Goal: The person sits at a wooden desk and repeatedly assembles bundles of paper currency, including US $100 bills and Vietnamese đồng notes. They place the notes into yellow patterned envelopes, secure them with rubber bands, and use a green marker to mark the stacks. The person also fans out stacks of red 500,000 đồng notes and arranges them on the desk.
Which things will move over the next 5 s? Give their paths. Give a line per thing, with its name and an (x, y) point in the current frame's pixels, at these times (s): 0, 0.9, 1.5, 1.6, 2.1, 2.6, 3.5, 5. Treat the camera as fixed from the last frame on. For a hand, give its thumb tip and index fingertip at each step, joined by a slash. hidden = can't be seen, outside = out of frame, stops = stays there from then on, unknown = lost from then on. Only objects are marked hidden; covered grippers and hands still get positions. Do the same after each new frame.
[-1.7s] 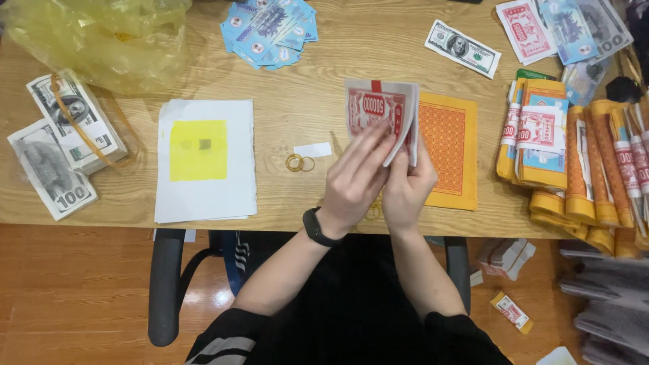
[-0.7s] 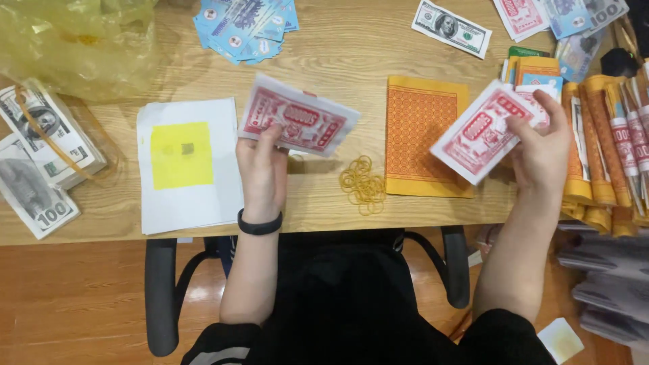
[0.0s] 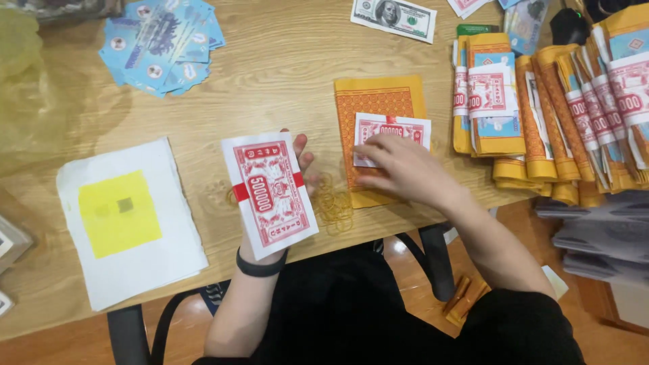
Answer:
stack of red 500000 notes: (270, 193) (280, 202) (280, 207) (278, 210) (279, 218) (286, 211) (285, 211) (261, 225)
green lighter: (477, 29) (464, 8) (384, 83) (320, 206) (264, 228) (261, 287) (257, 276) (259, 256)
left hand: (231, 190)/(289, 132) (274, 166)/(312, 154) (256, 179)/(297, 146) (231, 187)/(288, 140) (229, 199)/(266, 152) (256, 181)/(295, 153) (245, 184)/(291, 158) (240, 187)/(281, 164)
right hand: (360, 177)/(357, 146) (465, 18)/(477, 10) (384, 105)/(369, 73) (335, 193)/(319, 175) (269, 242)/(267, 223) (274, 272)/(258, 271) (271, 262)/(262, 258) (269, 266)/(252, 248)

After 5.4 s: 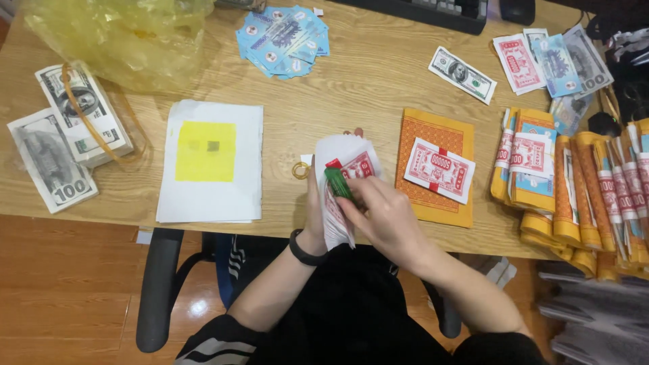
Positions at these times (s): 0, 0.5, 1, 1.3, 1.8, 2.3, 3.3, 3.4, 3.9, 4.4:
stack of red 500000 notes: (346, 188) (336, 195) (339, 189) (334, 197) (336, 194) (334, 190) (337, 175) (351, 153) (329, 146) (299, 121)
green lighter: (339, 187) (338, 207) (360, 188) (337, 210) (356, 211) (341, 183) (349, 168) (367, 152) (385, 146) (331, 194)
left hand: (305, 159)/(360, 153) (309, 141)/(363, 136) (321, 152)/(364, 139) (307, 153)/(365, 156) (302, 146)/(361, 136) (303, 143)/(363, 141) (310, 152)/(353, 145) (291, 161)/(340, 137) (323, 155)/(311, 138) (289, 129)/(269, 111)
right hand: (339, 203)/(342, 184) (352, 196)/(347, 193) (368, 197)/(360, 184) (350, 199)/(347, 196) (365, 199)/(356, 191) (345, 194)/(347, 181) (347, 183)/(353, 163) (363, 165)/(371, 150) (372, 159)/(380, 146) (341, 199)/(342, 187)

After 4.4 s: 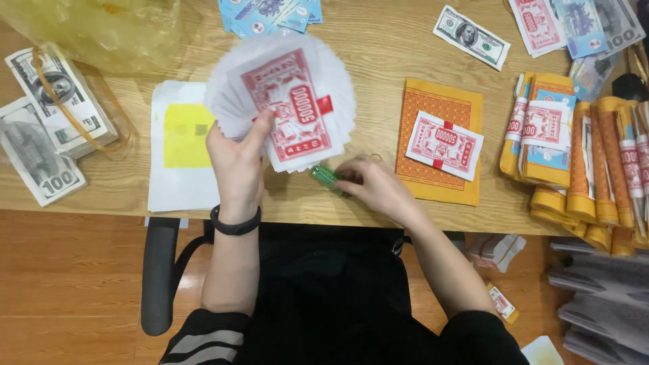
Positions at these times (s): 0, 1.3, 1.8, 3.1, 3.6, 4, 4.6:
stack of red 500000 notes: (284, 101) (384, 146) (374, 144) (371, 150) stops
left hand: (272, 110)/(250, 91) (361, 152)/(360, 148) (357, 152)/(357, 153) (352, 163)/(356, 150) (354, 164)/(356, 151) (358, 159)/(356, 159) (358, 158)/(357, 158)
right hand: (337, 182)/(338, 169) (420, 124)/(437, 96) (416, 124)/(418, 112) (411, 120)/(409, 108) (408, 116)/(410, 108) (432, 129)/(428, 98) (410, 128)/(418, 100)

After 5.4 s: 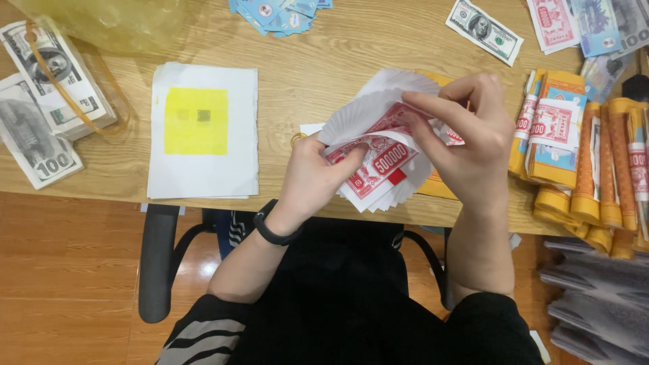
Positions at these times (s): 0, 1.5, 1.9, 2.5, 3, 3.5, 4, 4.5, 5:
stack of red 500000 notes: (379, 142) (334, 161) stops
thin stack of red 500000 notes with red stripe: hidden (337, 141) (385, 53) (363, 45) (394, 22) (386, 26) stops
left hand: (363, 149)/(365, 148) (320, 141)/(320, 128) (350, 57)/(364, 34) (346, 30)/(351, 23) (371, 132)/(374, 127) (341, 177)/(347, 174) stops
right hand: (404, 107)/(408, 92) (371, 131)/(390, 79) (404, 53)/(405, 44) (377, 60)/(376, 49) (412, 32)/(410, 43) (344, 108)/(328, 102) (345, 111)/(318, 111) (339, 114)/(317, 112) (338, 112)/(316, 112)

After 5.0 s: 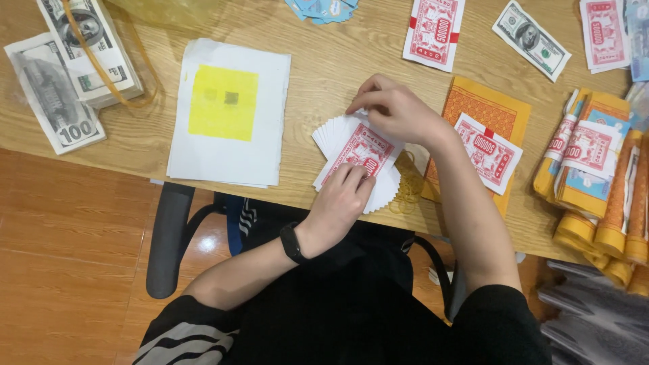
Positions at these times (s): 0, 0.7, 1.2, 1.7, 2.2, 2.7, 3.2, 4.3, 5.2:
thin stack of red 500000 notes: hidden hidden (373, 165) (377, 173) (443, 72) (435, 69) (455, 33) (441, 22) (453, 22)
left hand: (364, 181)/(370, 180) (364, 181)/(370, 180) (365, 157)/(360, 137) (386, 142)/(390, 139) (408, 72)/(415, 56) (409, 67)/(420, 48) (413, 18)/(415, 16) (399, 17)/(392, 15) (444, 22)/(445, 20)
right hand: (372, 114)/(349, 110) (361, 127)/(358, 117) (381, 146)/(370, 104) (399, 152)/(384, 107) (473, 69)/(501, 17) (434, 85)/(443, 59) (492, 20)/(484, 27) (487, 20)/(491, 12) (509, 33)/(502, 19)

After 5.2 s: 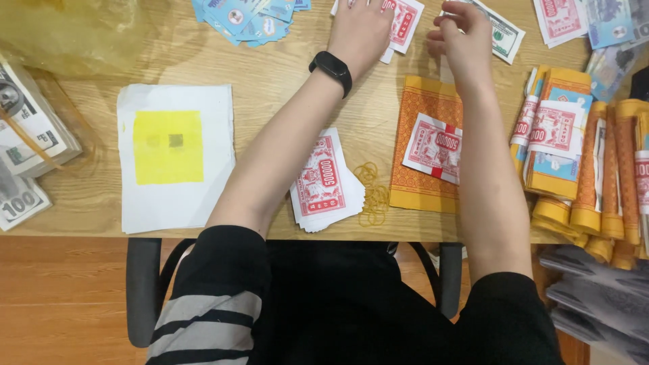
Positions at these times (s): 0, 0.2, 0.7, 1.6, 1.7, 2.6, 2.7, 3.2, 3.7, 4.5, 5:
stack of red 500000 notes: (324, 182) (324, 182) (324, 182) (309, 171) (333, 160) (216, 179) (221, 178) (288, 175) (309, 172) (326, 165) (324, 162)
green lighter: hidden hidden hidden hidden hidden (327, 184) (351, 166) (304, 205) (303, 202) (324, 195) (325, 174)
thin stack of red 500000 notes: (390, 20) (384, 17) (370, 33) stops
left hand: (383, 20)/(384, 17) (382, 29)/(389, 23) (338, 211)/(342, 203) (323, 226)/(327, 203) (297, 215)/(301, 191) (167, 179)/(219, 126) (170, 184)/(225, 131) (255, 162)/(316, 126) (258, 157)/(333, 126) (289, 160)/(345, 157) (283, 152)/(334, 141)
right hand: (449, 23)/(441, 9) (453, 22)/(442, 7) (342, 119)/(329, 105) (316, 177)/(333, 176) (328, 170)/(341, 173) (323, 199)/(326, 189) (342, 178)/(343, 179) (320, 213)/(325, 199) (300, 210)/(309, 213) (330, 202)/(334, 188) (315, 185)/(335, 180)

